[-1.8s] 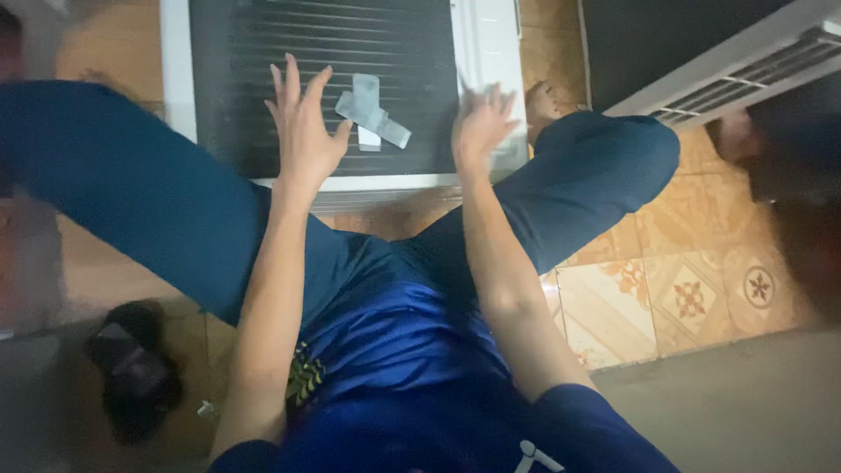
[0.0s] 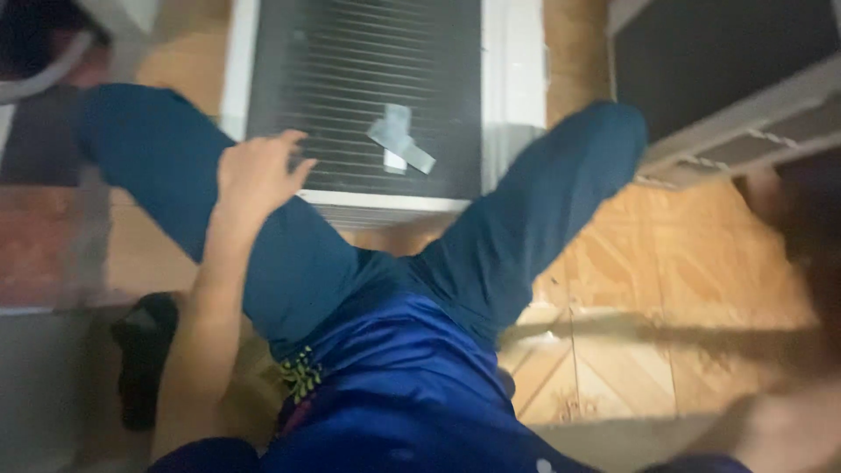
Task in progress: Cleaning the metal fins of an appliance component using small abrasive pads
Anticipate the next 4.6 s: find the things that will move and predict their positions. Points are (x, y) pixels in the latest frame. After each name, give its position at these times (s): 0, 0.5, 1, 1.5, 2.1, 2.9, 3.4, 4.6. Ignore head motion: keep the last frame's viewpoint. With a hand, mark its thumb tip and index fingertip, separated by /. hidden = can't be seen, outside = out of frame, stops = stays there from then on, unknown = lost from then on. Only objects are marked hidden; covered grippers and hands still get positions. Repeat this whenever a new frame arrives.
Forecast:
grey strip pad with white label: (396, 137) (396, 137) (396, 137) (396, 137) (392, 144) (388, 120) (361, 64) (409, 110)
plain grey strip pads: (403, 147) (403, 147) (403, 147) (394, 137) (428, 123) (510, 53) (537, 81) (467, 120)
left hand: (303, 165)/(299, 142) (280, 159)/(272, 135) (304, 135)/(294, 115) (385, 158)/(372, 122) (404, 154)/(363, 125) (390, 122)/(382, 109) (364, 88)/(372, 57) (411, 111)/(405, 105)
right hand: (792, 178)/(823, 189) (772, 110)/(804, 110) (564, 66)/(590, 39) (402, 154)/(427, 132) (426, 125)/(441, 106) (502, 69)/(517, 53) (548, 69)/(531, 50) (447, 122)/(458, 121)

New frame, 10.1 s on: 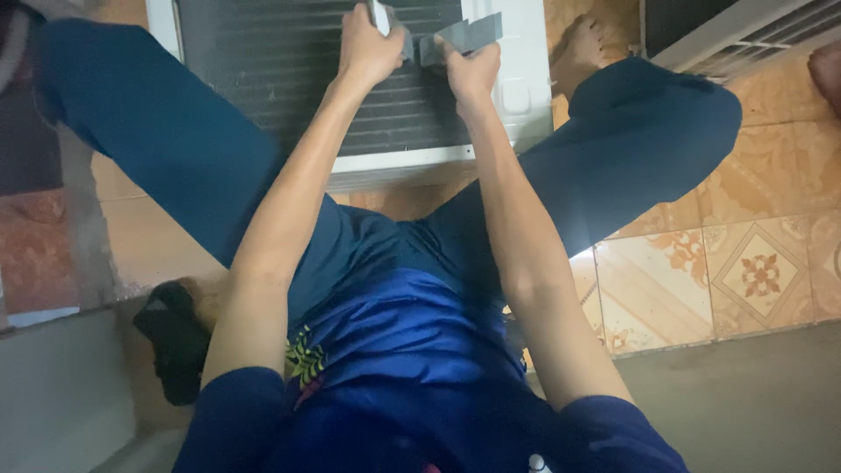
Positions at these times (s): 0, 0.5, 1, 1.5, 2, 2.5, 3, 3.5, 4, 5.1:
grey strip pad with white label: (389, 25) (390, 30) (391, 30) (394, 27) (395, 25) (365, 12) (391, 20) (394, 19) (407, 21) (404, 17)
plain grey strip pads: (461, 38) (455, 40) (453, 40) (454, 39) (471, 22) (488, 24) (473, 21) (465, 19) (456, 24) (452, 23)
left hand: (397, 32)/(394, 21) (398, 36)/(395, 25) (401, 36)/(395, 22) (403, 28)/(405, 23) (392, 10)/(385, 10) (388, 30)/outside (402, 43)/(402, 8) (402, 35)/(397, 7) (408, 30)/(398, 19) (407, 23)/(403, 22)
right hand: (441, 45)/(459, 58) (436, 48)/(448, 54) (434, 45)/(451, 58) (434, 43)/(451, 61) (452, 21)/(466, 35) (467, 19)/(488, 29) (450, 33)/(457, 30) (446, 28)/(456, 29) (443, 29)/(455, 34) (437, 33)/(453, 38)

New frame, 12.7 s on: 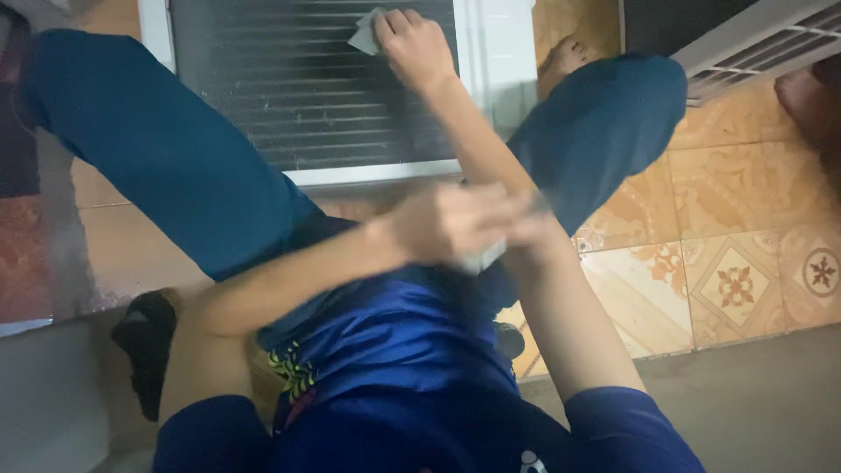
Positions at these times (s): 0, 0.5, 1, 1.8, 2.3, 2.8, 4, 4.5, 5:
grey strip pad with white label: (491, 246) (475, 156) (416, 149) (298, 142) (316, 161) (290, 175) (239, 161) (351, 51) (345, 59)
plain grey strip pads: (368, 33) hidden hidden (473, 70) (502, 174) (513, 172) (511, 33) (392, 59) (392, 61)
left hand: (503, 223)/(532, 220) (495, 181)/(521, 155) (426, 168)/(458, 105) (299, 136)/(320, 74) (323, 163)/(343, 116) (314, 184)/(344, 127) (309, 153)/(285, 86) (333, 49)/(348, 4) (327, 66)/(325, 18)

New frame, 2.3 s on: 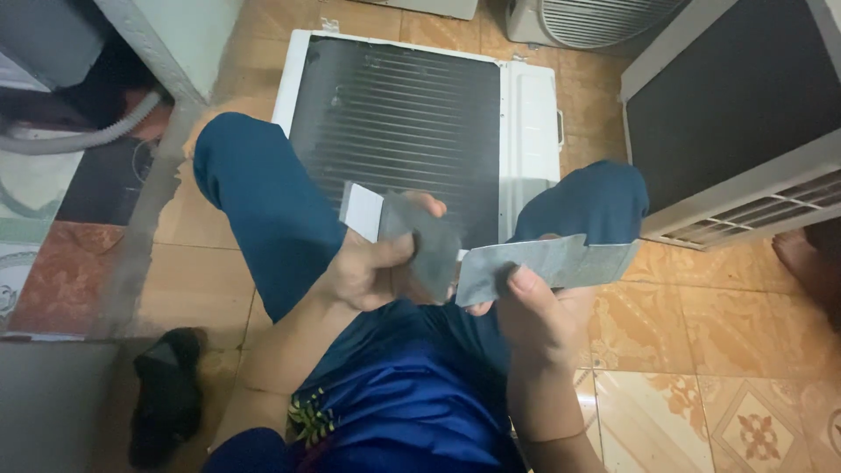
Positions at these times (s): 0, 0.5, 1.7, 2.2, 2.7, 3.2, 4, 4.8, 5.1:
grey strip pad with white label: (402, 236) (394, 241) (362, 225) (414, 167) (405, 171) (395, 128) (503, 242) (509, 248) (529, 289)
plain grey strip pads: (548, 265) (557, 265) (556, 177) (445, 178) stops
left hand: (408, 239)/(429, 209) (410, 249)/(439, 215) (410, 228)/(406, 183) (400, 163)/(420, 136) (389, 174)/(397, 141) (410, 135)/(405, 117) (506, 259)/(484, 250) (510, 268)/(503, 257) (511, 292)/(495, 291)
right hand: (508, 271)/(525, 254) (534, 268)/(532, 271) (523, 163)/(533, 157) (454, 183)/(448, 157) (461, 196)/(460, 154) (457, 192)/(456, 157) (451, 197)/(459, 159) (456, 193)/(462, 155) (458, 193)/(457, 159)

